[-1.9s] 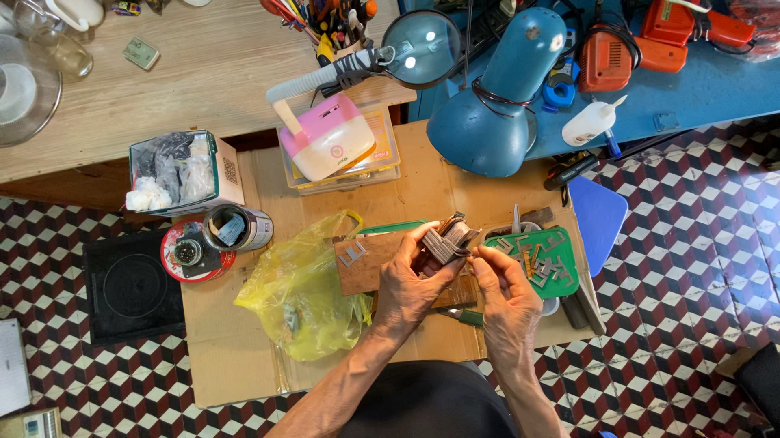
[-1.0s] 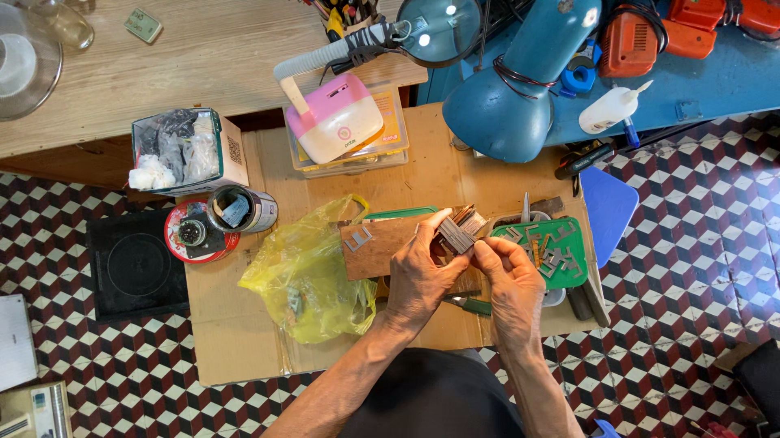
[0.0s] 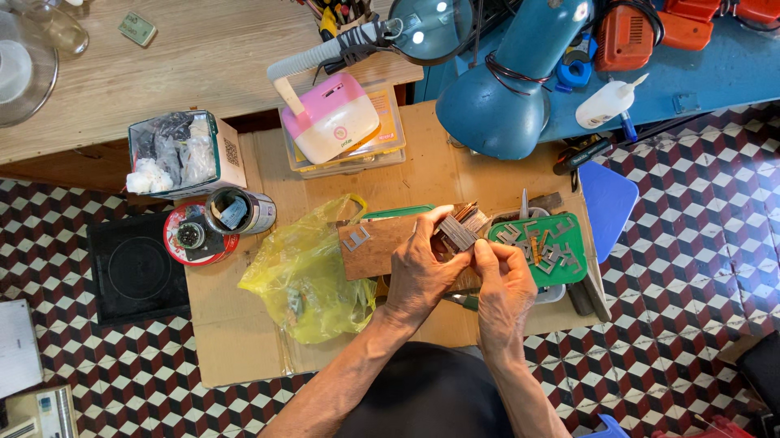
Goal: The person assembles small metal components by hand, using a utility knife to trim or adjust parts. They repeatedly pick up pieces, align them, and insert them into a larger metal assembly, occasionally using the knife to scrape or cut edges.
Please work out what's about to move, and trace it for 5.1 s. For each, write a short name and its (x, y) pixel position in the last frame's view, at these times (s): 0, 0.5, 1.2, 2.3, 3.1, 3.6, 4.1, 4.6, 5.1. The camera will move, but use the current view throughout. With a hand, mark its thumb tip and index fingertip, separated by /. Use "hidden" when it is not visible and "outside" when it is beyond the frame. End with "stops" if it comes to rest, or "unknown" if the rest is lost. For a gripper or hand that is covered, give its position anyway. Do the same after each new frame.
small transformer with laminated metal core: (461, 230) (461, 228) (465, 229) (476, 230) (450, 208) (439, 201) (453, 208) (463, 205) (465, 207)
left hand: (469, 250)/(446, 209) (471, 250)/(448, 206) (481, 253)/(450, 207) (484, 253)/(464, 223) (441, 219)/(436, 197) (407, 201)/(436, 198) (421, 204)/(447, 196) (435, 206)/(446, 198) (441, 206)/(449, 200)
right hand: (485, 246)/(482, 246) (478, 247)/(485, 237) (487, 247)/(489, 238) (494, 250)/(494, 239) (486, 240)/(478, 217) (460, 231)/(454, 181) (470, 218)/(451, 203) (479, 213)/(464, 203) (481, 215)/(464, 203)

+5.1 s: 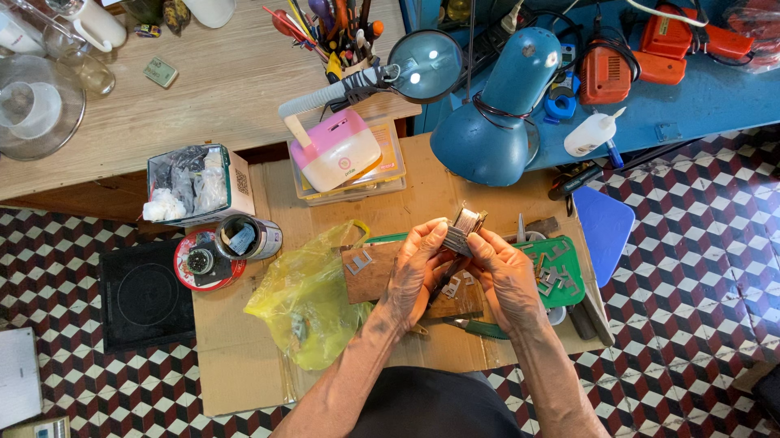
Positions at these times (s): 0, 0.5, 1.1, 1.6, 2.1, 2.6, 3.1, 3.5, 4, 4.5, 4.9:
small transformer with laminated metal core: (462, 232) (463, 231) (465, 218) (470, 222) (451, 233) (428, 247) (426, 254) (429, 253) (429, 255) (418, 253) (411, 253)
left hand: (440, 231)/(447, 226) (439, 232)/(448, 222) (435, 223)/(448, 209) (448, 226)/(453, 210) (470, 255)/(447, 218) (441, 261)/(419, 231) (434, 264)/(416, 238) (441, 263)/(421, 237) (440, 263)/(423, 237) (426, 264)/(409, 239) (418, 266)/(401, 240)
right hand: (477, 240)/(461, 228) (475, 241)/(462, 228) (465, 250)/(470, 218) (468, 250)/(473, 223) (447, 260)/(462, 236) (460, 273)/(469, 248) (437, 270)/(431, 243) (438, 265)/(430, 245) (444, 266)/(431, 248) (473, 259)/(466, 245) (464, 274)/(461, 265)

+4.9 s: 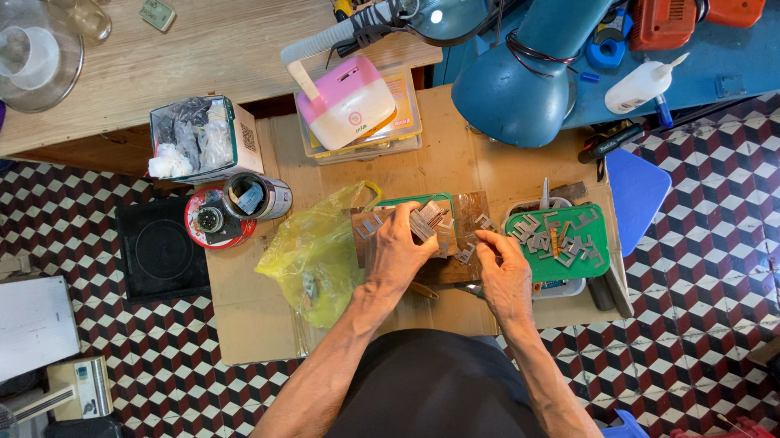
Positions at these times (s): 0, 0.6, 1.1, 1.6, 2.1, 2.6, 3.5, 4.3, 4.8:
small transformer with laminated metal core: (425, 220) (361, 215) (362, 258) (400, 247) (398, 245) (393, 244) (400, 247) stops
left hand: (432, 234)/(416, 206) (375, 228)/(348, 206) (375, 272)/(356, 247) (405, 262)/(395, 233) (405, 259)/(394, 229) (402, 260)/(386, 227) (451, 322)/(408, 270) (519, 249)/(513, 218) (527, 261)/(516, 234)
right hand: (482, 244)/(480, 234) (441, 244)/(462, 232) (467, 241)/(465, 239) (458, 232)/(455, 219) (438, 250)/(444, 254) (546, 288)/(541, 291) (535, 254)/(544, 228) (579, 255)/(573, 246) (584, 258)/(575, 243)

